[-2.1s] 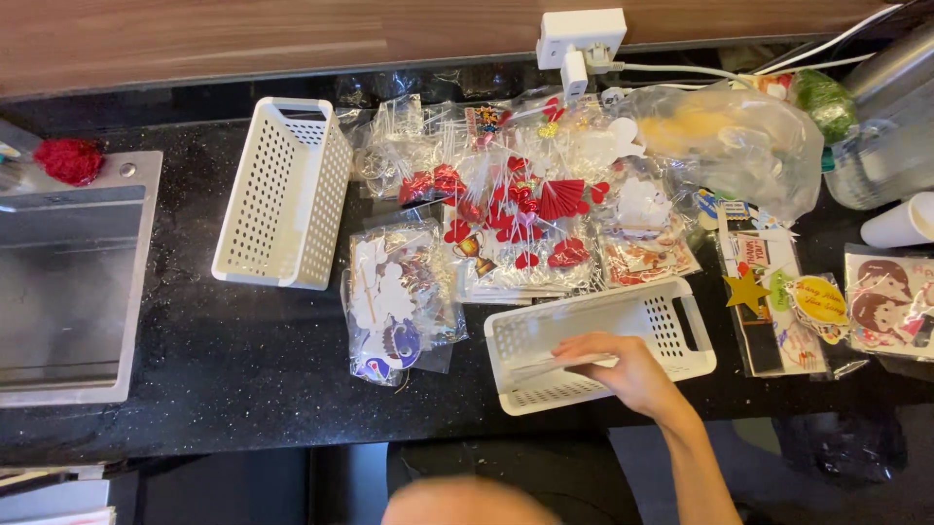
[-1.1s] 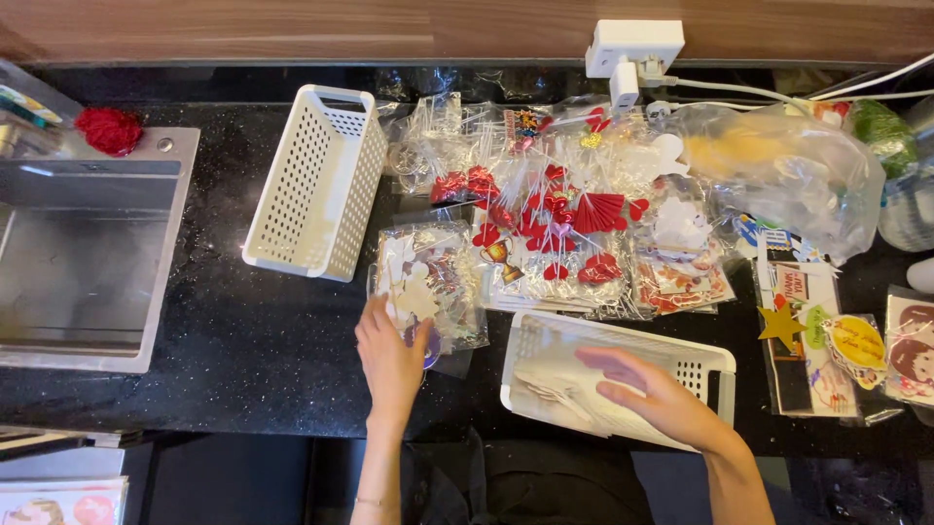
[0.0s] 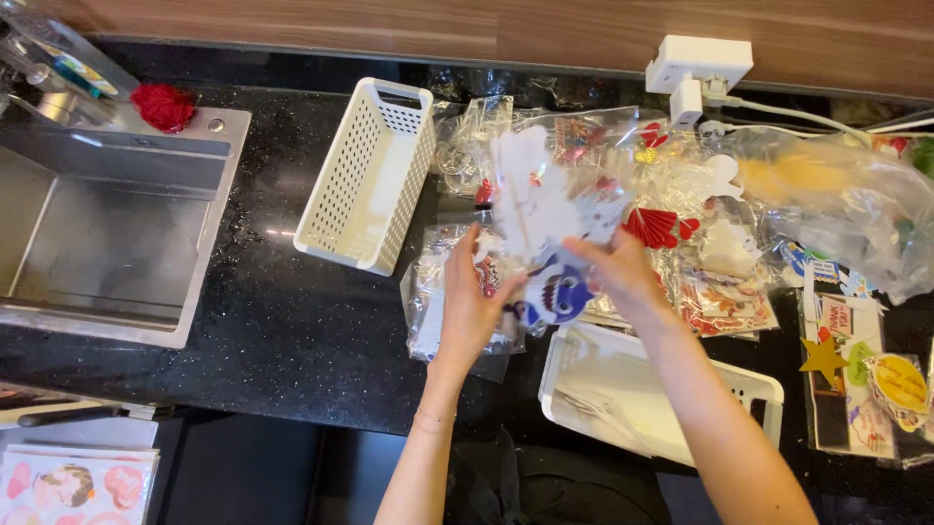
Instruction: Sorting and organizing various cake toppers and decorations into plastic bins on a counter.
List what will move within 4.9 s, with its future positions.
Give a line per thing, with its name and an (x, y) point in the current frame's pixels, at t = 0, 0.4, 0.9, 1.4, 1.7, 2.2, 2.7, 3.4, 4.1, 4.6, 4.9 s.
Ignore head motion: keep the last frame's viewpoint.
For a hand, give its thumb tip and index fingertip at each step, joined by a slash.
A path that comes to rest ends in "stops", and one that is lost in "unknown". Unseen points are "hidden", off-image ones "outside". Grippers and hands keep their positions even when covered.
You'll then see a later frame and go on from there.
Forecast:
bag of white-backed shark toppers: (552, 219) (602, 190) (615, 185) stops
pale blue castle topper: hidden (470, 328) (524, 173) (532, 201) stops
blue Baby Shark topper packet: hidden hidden hidden (462, 341) (450, 316) (577, 284) (654, 249) (643, 280) stops
purple cartoon topper packet: hidden hidden hidden hidden hidden (529, 288) (618, 253) hidden hidden hidden hidden
red and white lion topper packet: hidden hidden hidden hidden hidden hidden (457, 271) (474, 277) (461, 293) (395, 314) (368, 329)
large clear plastic bag: hidden hidden hidden hidden hidden hidden (497, 291) (497, 291) (497, 291) (464, 316) (449, 333)
left hand: (522, 277)/(472, 234) (464, 342)/(432, 319) (522, 187)/(506, 178) (472, 372)/(464, 317) (418, 321)/(448, 297) (508, 241)/(506, 261) (438, 305)/(413, 284) (436, 304)/(426, 310) (410, 298)/(444, 291) (418, 350)/(364, 325) (366, 359)/(363, 343)
right hand: (563, 244)/(576, 229) (619, 209)/(672, 175) (592, 211)/(589, 201) (613, 239)/(601, 228) (567, 309)/(546, 291) (586, 290)/(583, 275) (658, 253)/(676, 241) (589, 299)/(591, 274) (452, 360)/(442, 348) (459, 367)/(474, 325) (479, 349)/(518, 308)

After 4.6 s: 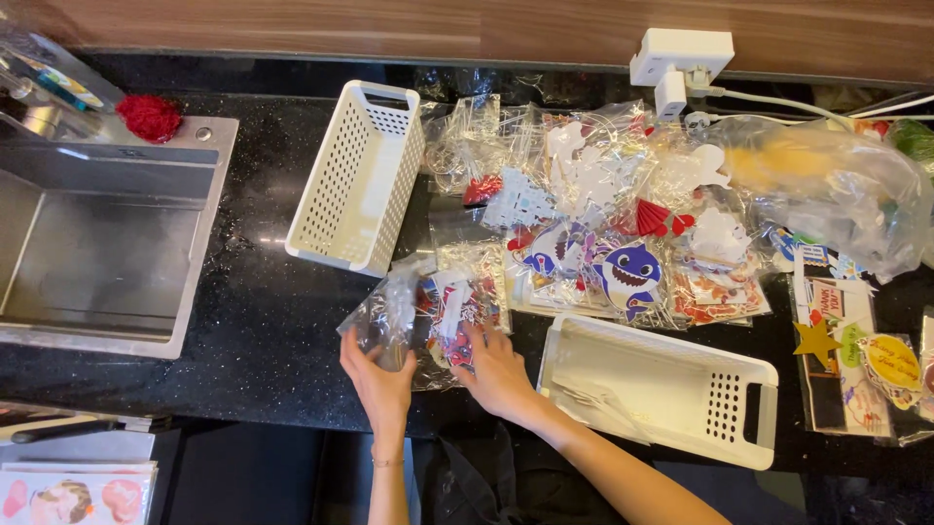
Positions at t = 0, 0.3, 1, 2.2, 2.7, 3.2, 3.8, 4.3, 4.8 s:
red and white lion topper packet: (382, 318) (367, 332) (385, 327) (446, 248) stops
large clear plastic bag: (455, 318) (442, 335) (493, 317) (606, 213) (522, 231) (522, 246) stops
thick Spider-Man birthday topper packet: hidden hidden hidden (470, 292) (428, 369) (447, 339) (642, 351) (521, 371) (468, 371)
Spider-Man figure toppers: (450, 314) (439, 325) (526, 281) (610, 228) (529, 220) (519, 241) stops
left hand: (412, 354)/(356, 331) (360, 365)/(357, 349) (353, 363)/(371, 328) (478, 309)/(432, 296) (405, 386)/(400, 370) (420, 348)/(425, 338) (551, 361)/(546, 324) (581, 418)/(475, 330) (480, 416)/(451, 335)
right hand: (453, 369)/(466, 327) (472, 351)/(510, 309) (573, 299)/(569, 275) (642, 257)/(639, 251) (561, 251)/(567, 248) (602, 254)/(609, 233) (703, 347)/(702, 328) (585, 365)/(545, 347) (540, 321)/(534, 313)

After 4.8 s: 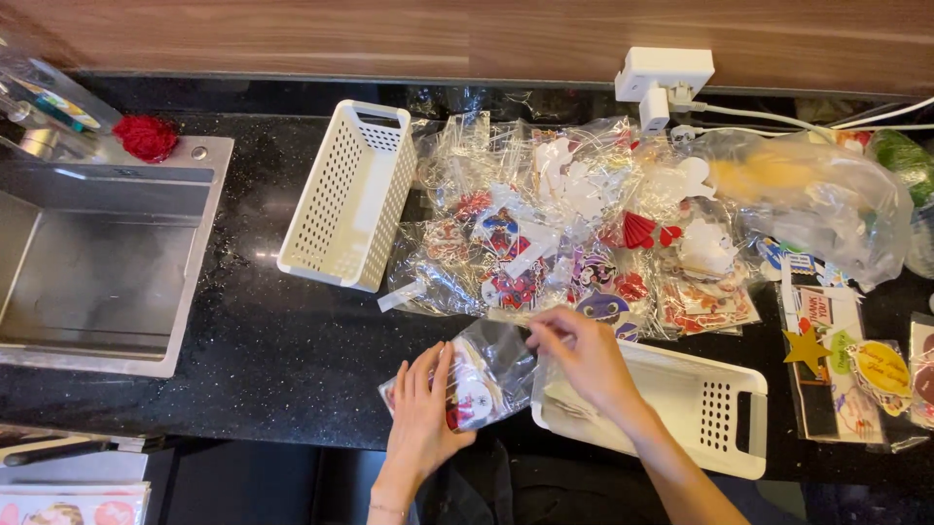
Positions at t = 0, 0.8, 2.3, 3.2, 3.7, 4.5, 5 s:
large clear plastic bag: (511, 255) (551, 240) (657, 338) (519, 301) (437, 276) (517, 172) (517, 236)
thick Spider-Man birthday topper packet: (464, 382) (448, 395) stops
Spider-Man logo topper: hidden hidden (641, 385) (546, 326) hidden hidden hidden
Spider-Man figure toppers: (505, 248) (543, 231) (629, 318) (490, 281) (460, 298) stops
left hand: (477, 428)/(446, 347) (469, 310)/(470, 307) (588, 343)/(576, 318) (422, 341)/(456, 353) (408, 320)/(409, 327) (401, 313)/(397, 311) (396, 227)/(414, 219)
right hand: (534, 331)/(527, 323) (615, 223)/(618, 211) (715, 345)/(712, 336) (574, 265)/(567, 246) (456, 244)/(446, 236) (574, 148)/(576, 134) (591, 196)/(590, 191)

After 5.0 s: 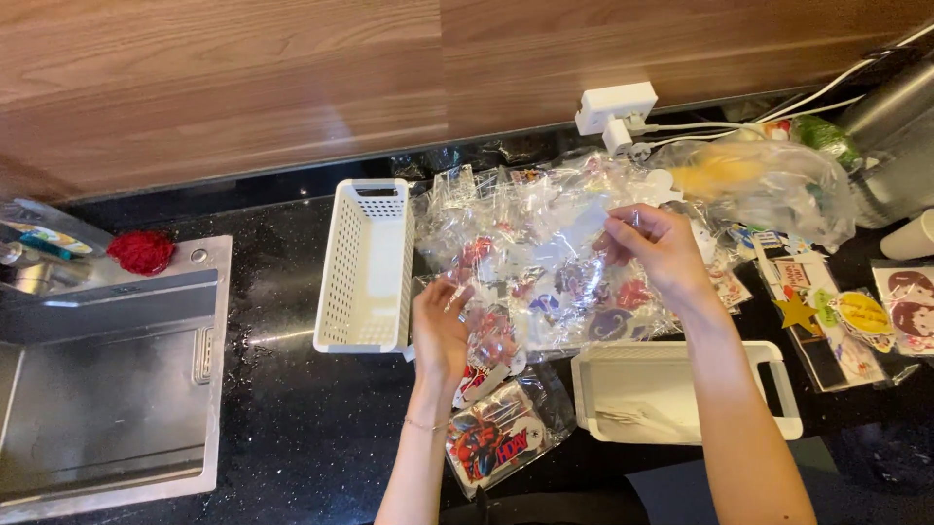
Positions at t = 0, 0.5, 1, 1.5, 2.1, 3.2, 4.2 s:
large clear plastic bag: (547, 270) (584, 315) (703, 178) (663, 193) stops
thick Spider-Man birthday topper packet: (504, 432) (504, 432) (504, 432) (498, 429) (499, 445) (395, 451) (378, 432)
Spider-Man logo topper: hidden hidden hidden hidden (475, 345) (472, 359) (549, 387)
left hand: (437, 286)/(449, 275) (573, 282)/(563, 283) (433, 375)/(434, 390) (450, 409)/(425, 406) (476, 490)/(448, 427) (376, 449)/(385, 444) (472, 373)/(454, 360)
right hand: (606, 223)/(603, 219) (629, 245)/(625, 239) (744, 216)/(782, 217) (527, 435)/(523, 396) (524, 425)/(525, 428) (480, 359)/(466, 342) (552, 392)/(569, 371)

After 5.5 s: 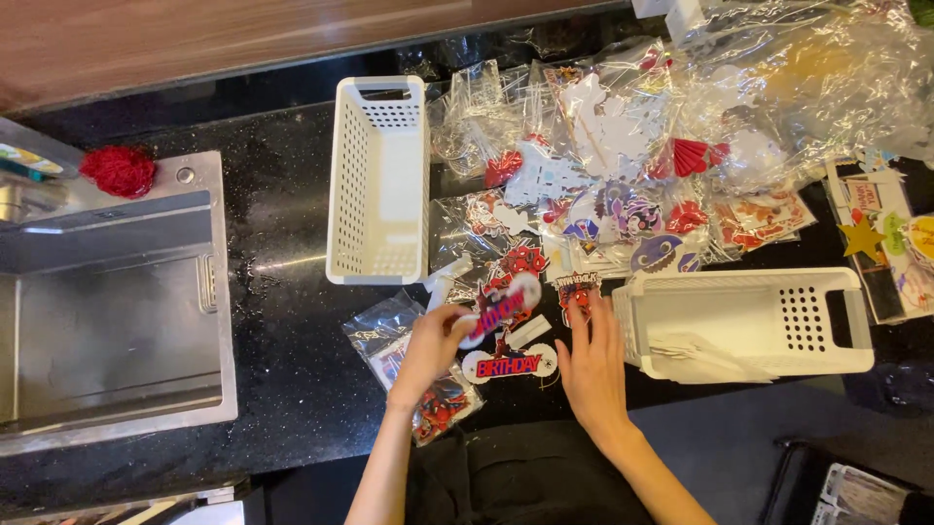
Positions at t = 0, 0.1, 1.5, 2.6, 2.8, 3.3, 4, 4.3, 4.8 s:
thin Spider-Man birthday topper packet: (703, 359) (703, 359) (703, 359) (703, 359) (703, 359) (703, 359) (695, 351) (749, 301) (605, 321)
thick Spider-Man birthday topper packet: (416, 372) (416, 372) (419, 373) (484, 416) (481, 413) (461, 381) (425, 398) (433, 383) (421, 388)
red BIRTHDAY topper: (509, 365) (509, 365) (477, 306) (496, 407) (499, 401) hidden hidden hidden hidden
red BIRTHDAY topper: (499, 311) (505, 348) (476, 300) (497, 401) (500, 396) hidden hidden hidden hidden
left hand: (477, 322)/(480, 323) (479, 340)/(484, 351) (382, 326)/(382, 333) (460, 405)/(464, 426) (461, 407)/(462, 421) (448, 385)/(457, 380) (390, 338)/(396, 358) (368, 325)/(380, 335) (508, 348)/(526, 339)
right hand: (560, 341)/(575, 306) (556, 355)/(558, 335) (517, 295)/(503, 282) (529, 393)/(515, 397) (532, 394)/(511, 398) (485, 391)/(471, 372) (738, 355)/(730, 350) (829, 286)/(817, 281) (686, 270)/(666, 269)

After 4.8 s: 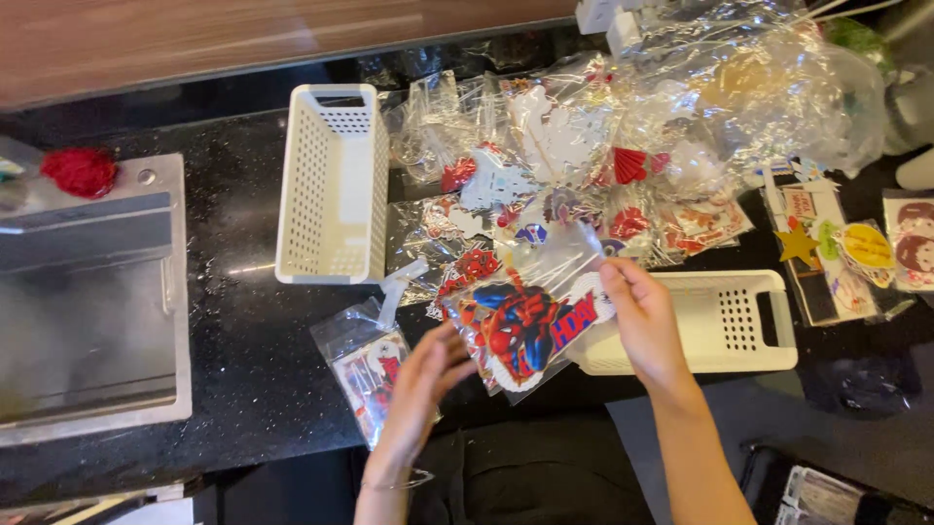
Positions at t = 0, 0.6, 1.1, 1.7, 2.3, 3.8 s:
thin Spider-Man birthday topper packet: (534, 318) (537, 261) (603, 292) (472, 296) (341, 334) (341, 365)
spider web topper packet: (482, 350) (260, 373) (380, 308) (368, 281) stops
thick Spider-Man birthday topper packet: (368, 372) (368, 372) (368, 372) (374, 386) (384, 380) (385, 392)
left hand: (436, 343)/(459, 335) (315, 374)/(313, 356) (437, 308)/(429, 292) (378, 346)/(351, 324) (359, 381)/(369, 354) (366, 401)/(375, 405)
right hand: (607, 270)/(591, 269) (592, 272)/(595, 260) (658, 296)/(664, 286) (529, 287)/(523, 274) (388, 314)/(378, 306) (368, 337)/(376, 335)

